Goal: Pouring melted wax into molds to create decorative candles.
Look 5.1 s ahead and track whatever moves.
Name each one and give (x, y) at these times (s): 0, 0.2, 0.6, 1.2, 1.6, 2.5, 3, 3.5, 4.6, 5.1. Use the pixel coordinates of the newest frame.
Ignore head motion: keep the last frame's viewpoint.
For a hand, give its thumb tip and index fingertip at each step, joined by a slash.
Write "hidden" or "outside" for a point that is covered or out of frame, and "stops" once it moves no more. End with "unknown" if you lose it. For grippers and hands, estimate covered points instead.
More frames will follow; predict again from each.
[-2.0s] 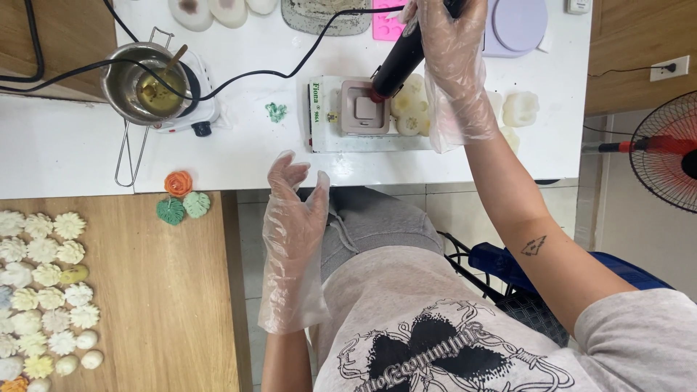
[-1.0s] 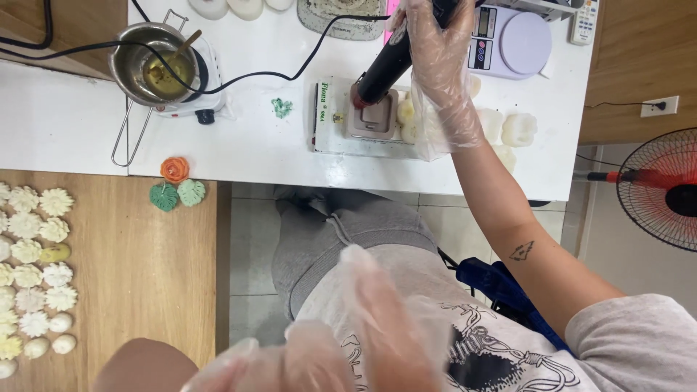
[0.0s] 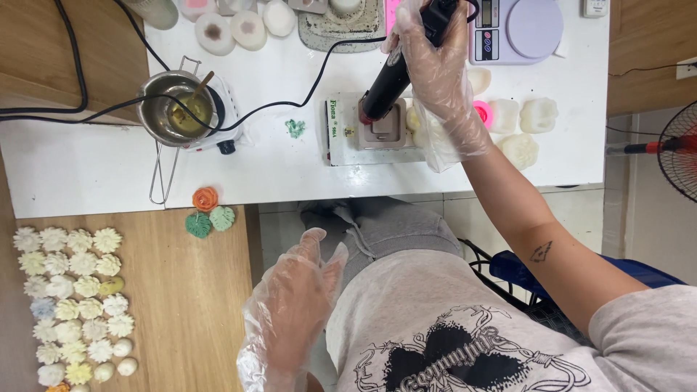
black heat gun with red nozzle: (402, 65) (403, 67) (402, 58) (400, 70) (396, 69) (394, 85) (387, 84) (407, 82) (395, 67) (387, 69)
left hand: (332, 273)/(309, 249) (339, 254)/(315, 233) (333, 254)/(312, 234) (330, 250)/(308, 229) (330, 249)/(307, 227) (332, 248)/(312, 227) (332, 247)/(313, 227) (330, 247)/(310, 227) (329, 251)/(309, 232) (335, 255)/(313, 238)
right hand: (403, 17)/(419, 6) (398, 21)/(414, 13) (382, 28)/(405, 12) (379, 42)/(399, 23) (377, 39)/(399, 25) (370, 70)/(392, 53) (366, 68)/(388, 52) (383, 62)/(404, 44) (385, 23)/(391, 26) (392, 16)/(386, 31)

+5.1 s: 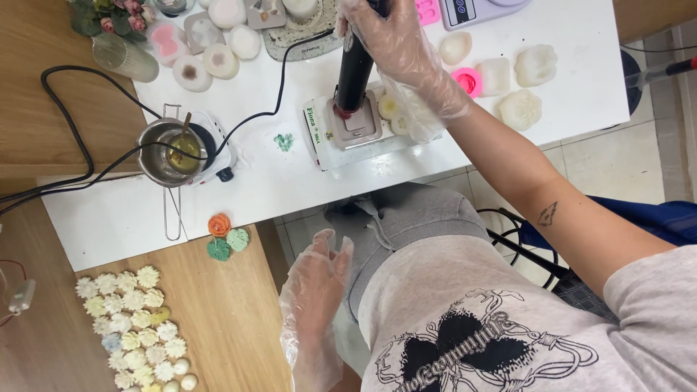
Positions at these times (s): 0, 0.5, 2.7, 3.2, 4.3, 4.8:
black heat gun with red nozzle: (358, 52) (349, 58) outside (127, 265) (115, 240) (115, 240)
steel melting pot with wire handle: (171, 152) (171, 152) (171, 152) (171, 152) (171, 152) (187, 141)
thin gold stirring spoon: (183, 132) (183, 132) (183, 132) (183, 132) (222, 117) (207, 121)
left hand: (349, 247)/(328, 232) (368, 237)/(339, 218) unknown
right hand: outside/(350, 12) outside (83, 358)/(89, 363) (97, 227)/(97, 224) (225, 99)/(238, 98) (211, 119)/(216, 116)

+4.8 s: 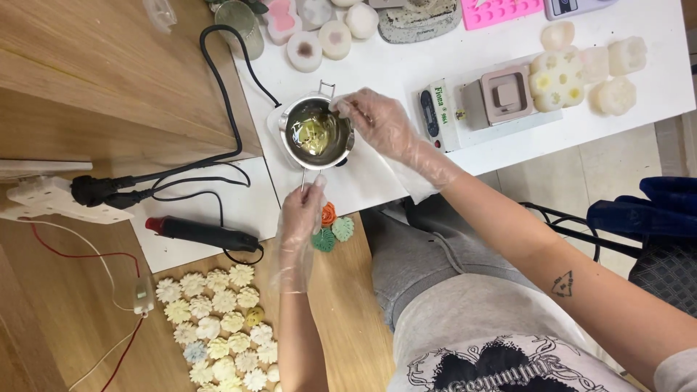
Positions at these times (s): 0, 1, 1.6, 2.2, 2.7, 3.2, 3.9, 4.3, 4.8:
steel melting pot with wire handle: (317, 133) (417, 143) (444, 144) (452, 142) (453, 143) (433, 147) stops
thin gold stirring spoon: (332, 113) (527, 95) (505, 104) (505, 123) (513, 116) (507, 114) (500, 114) stops
left hand: (323, 179)/(322, 203) (445, 199)/(435, 218) (477, 199)/(468, 214) (485, 198)/(475, 218) (481, 199)/(476, 221) (463, 204)/(458, 215) stops
right hand: (340, 111)/(337, 108) (558, 69)/(522, 82) (539, 70)/(508, 83) (514, 109)/(497, 112) (525, 98)/(508, 104) (536, 89)/(514, 97) (523, 91)/(500, 96) stops

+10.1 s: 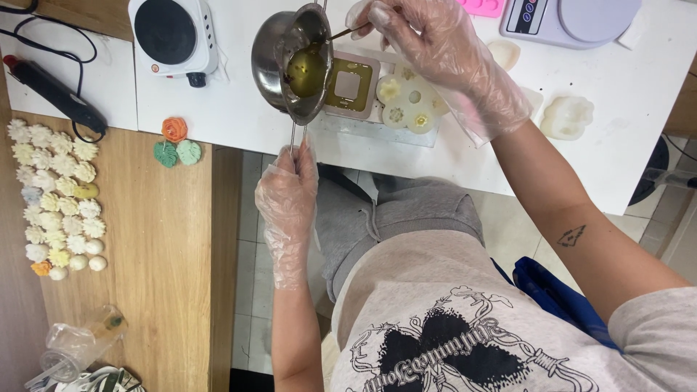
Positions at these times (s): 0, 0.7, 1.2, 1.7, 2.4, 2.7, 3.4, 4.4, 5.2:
thin gold stirring spoon: (345, 33) (346, 31) (349, 30) (349, 30) (353, 29) (352, 27) (352, 27) (353, 29) (316, 37)
right hand: (377, 14)/(366, 25) (378, 13)/(367, 23) (381, 12)/(369, 25) (380, 15)/(370, 26) (385, 15)/(375, 27) (388, 12)/(379, 25) (389, 15)/(382, 25) (389, 14)/(377, 29) (342, 37)/(333, 27)

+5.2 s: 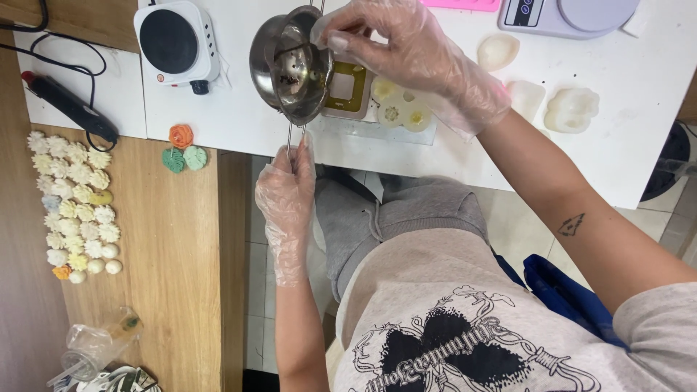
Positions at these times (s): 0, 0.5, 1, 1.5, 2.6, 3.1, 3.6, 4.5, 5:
thin gold stirring spoon: (309, 46) (324, 70) (322, 65) (328, 67) (329, 69) (321, 65) (330, 70) stops
right hand: (334, 44)/(325, 34) (336, 64)/(335, 52) (340, 63)/(337, 50) (346, 66)/(343, 53) (352, 60)/(351, 50) (339, 62)/(335, 51) (356, 59)/(352, 53) stops

